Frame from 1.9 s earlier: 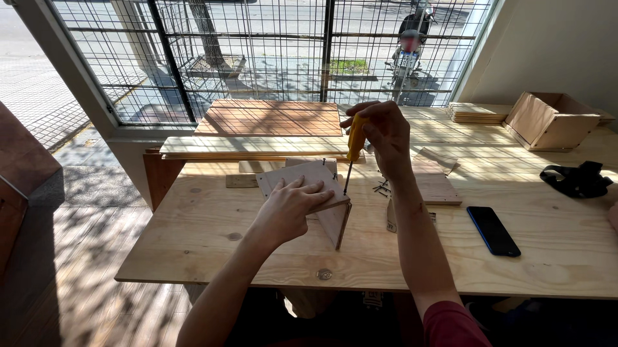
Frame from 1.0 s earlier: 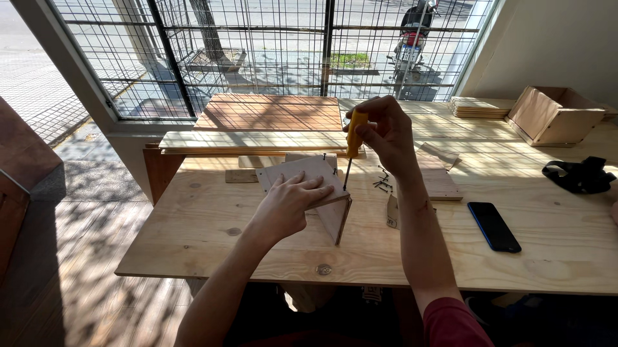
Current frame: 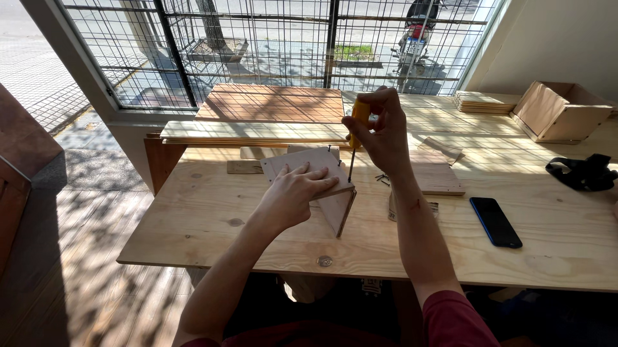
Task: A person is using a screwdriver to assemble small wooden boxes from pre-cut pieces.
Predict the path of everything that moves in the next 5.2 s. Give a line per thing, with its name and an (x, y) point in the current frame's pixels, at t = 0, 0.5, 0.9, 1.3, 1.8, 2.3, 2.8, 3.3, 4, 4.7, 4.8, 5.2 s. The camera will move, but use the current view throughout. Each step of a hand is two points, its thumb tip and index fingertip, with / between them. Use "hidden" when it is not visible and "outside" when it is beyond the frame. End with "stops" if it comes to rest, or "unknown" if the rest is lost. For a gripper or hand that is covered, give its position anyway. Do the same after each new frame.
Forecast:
yellow-handled screwdriver: (355, 141) (350, 140) (360, 136) (355, 138) (361, 135) (355, 143) (356, 139) (345, 142) (342, 141) (346, 140) (352, 129) (346, 138)
right hand: (346, 119)/(362, 98) (344, 116)/(351, 103) (349, 116)/(364, 101) (359, 116)/(365, 99) (368, 109)/(372, 102) (355, 115)/(359, 111) (361, 108)/(363, 102) (349, 113)/(347, 107) (334, 121)/(338, 113) (342, 109)/(346, 104) (350, 101)/(356, 98) (345, 106)/(348, 102)

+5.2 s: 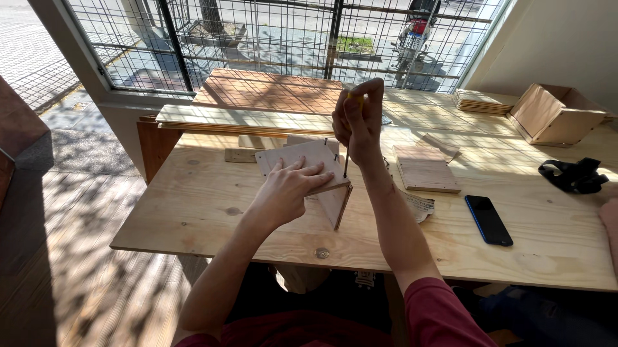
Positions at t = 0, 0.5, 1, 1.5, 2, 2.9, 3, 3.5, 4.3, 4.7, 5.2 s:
yellow-handled screwdriver: (351, 131) (341, 129) (346, 131) (346, 133) (359, 126) (338, 126) (346, 127) (337, 147) (338, 145) (329, 158) (322, 177)
L-shaped screwed plywood box assembly: (313, 173) (312, 173) (310, 172) (312, 174) (313, 172) (311, 174) (312, 174) (311, 175) (307, 176) (292, 182) (286, 198)
left hand: (293, 193)/(332, 176) (291, 192)/(330, 176) (289, 193)/(329, 175) (294, 195)/(331, 178) (295, 191)/(333, 175) (293, 194)/(331, 177) (292, 193)/(329, 177) (302, 180)/(316, 154) (312, 144)/(319, 138) (300, 146)/(303, 140) (299, 174)/(298, 170)
right hand: (352, 98)/(354, 94) (341, 101)/(341, 96) (358, 101)/(350, 98) (347, 102)/(345, 96) (359, 95)/(363, 88) (325, 114)/(334, 102) (319, 117)/(341, 93) (326, 151)/(333, 146) (329, 150)/(335, 147) (316, 157)/(319, 147) (305, 180)/(309, 171)

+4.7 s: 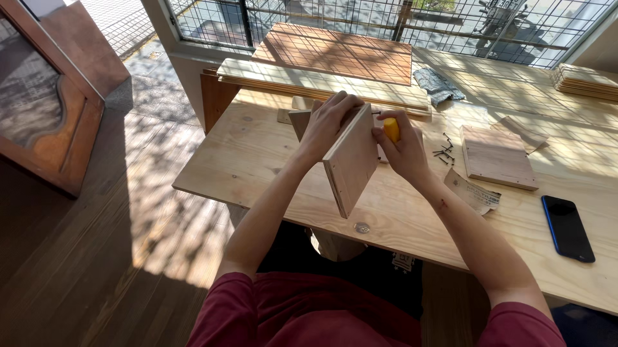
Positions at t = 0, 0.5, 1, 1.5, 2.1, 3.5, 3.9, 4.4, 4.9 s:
yellow-handled screwdriver: (391, 131) (378, 151) (417, 147) (425, 162) (418, 164) (412, 161) stops
L-shaped screwed plywood box assembly: (346, 152) (337, 168) (340, 170) (341, 173) stops
left hand: (361, 115)/(365, 109) (355, 145)/(354, 140) (355, 149)/(357, 143) (348, 149)/(361, 141) (350, 166)/(369, 152) (350, 147)/(360, 142) stops
right hand: (376, 128)/(381, 118) (360, 152)/(366, 143) (418, 132)/(426, 135) (445, 164)/(430, 157) (426, 168)/(425, 161) (432, 164)/(437, 155) (425, 170)/(433, 158) (426, 171)/(425, 164) (425, 172)/(434, 159)

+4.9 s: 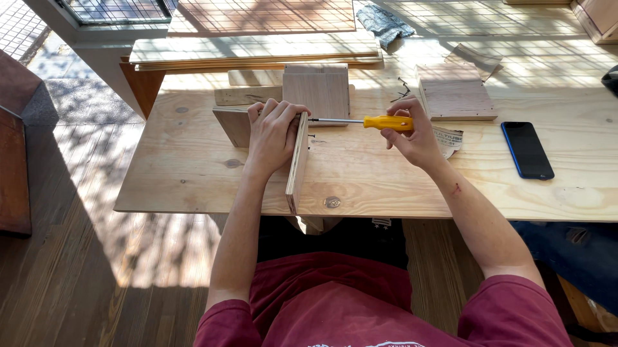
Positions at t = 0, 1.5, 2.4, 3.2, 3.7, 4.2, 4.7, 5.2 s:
right hand: (383, 129)/(389, 113) (387, 120)/(381, 113) (381, 127)/(381, 112) (373, 131)/(372, 111) (374, 133)/(381, 115) (375, 130)/(380, 107) (375, 128)/(373, 113) (372, 133)/(371, 118)

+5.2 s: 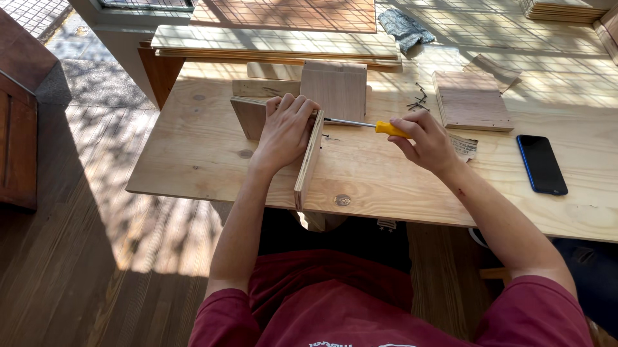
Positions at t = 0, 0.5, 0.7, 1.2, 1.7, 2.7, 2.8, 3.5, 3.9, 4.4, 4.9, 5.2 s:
yellow-handled screwdriver: (377, 126) (378, 125) (378, 123) (379, 120) (378, 122) (379, 142) (378, 142) (380, 141) (372, 142) (355, 143) (348, 140) (348, 138)
L-shaped screwed plywood box assembly: (306, 151) (308, 152) (308, 152) (309, 150) (310, 151) (310, 150) (311, 151) (310, 151) (309, 150) (291, 146) (282, 152) (282, 152)
left hand: (313, 124)/(317, 115) (315, 124)/(319, 114) (316, 124)/(320, 115) (315, 124)/(320, 115) (313, 123)/(319, 114) (312, 131)/(315, 116) (311, 135)/(314, 116) (307, 137)/(313, 116) (305, 135)/(310, 117) (290, 135)/(292, 116) (279, 134)/(282, 118) (278, 134)/(283, 117)
right hand: (389, 135)/(390, 120) (391, 127)/(396, 120) (390, 134)/(396, 113) (388, 126)/(391, 112) (386, 125)/(390, 116) (387, 145)/(387, 137) (385, 146)/(385, 137) (385, 149)/(387, 138) (378, 151)/(380, 138) (364, 157)/(363, 140) (356, 152)/(359, 134) (363, 129)/(358, 135)

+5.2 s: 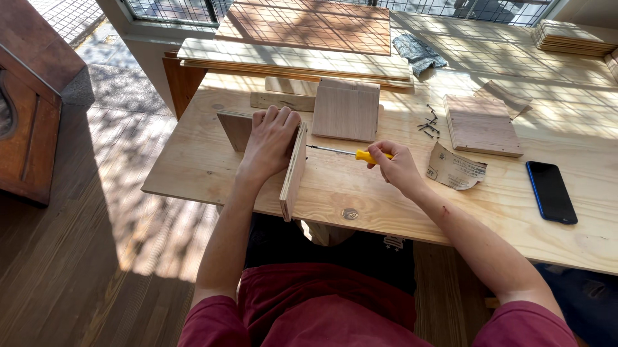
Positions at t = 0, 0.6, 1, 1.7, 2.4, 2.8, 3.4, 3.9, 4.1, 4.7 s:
yellow-handled screwdriver: (356, 154) (356, 153) (355, 152) (355, 160) (356, 159) (356, 162) (356, 165) (356, 162) (355, 164) (354, 168)
right hand: (372, 146)/(366, 151) (369, 152)/(371, 152) (367, 152)/(367, 149) (369, 164)/(367, 157) (365, 168)/(357, 154) (366, 171)/(365, 158) (365, 162)/(363, 162) (362, 174)/(361, 158) (360, 170)/(360, 161) (360, 167)/(361, 164)

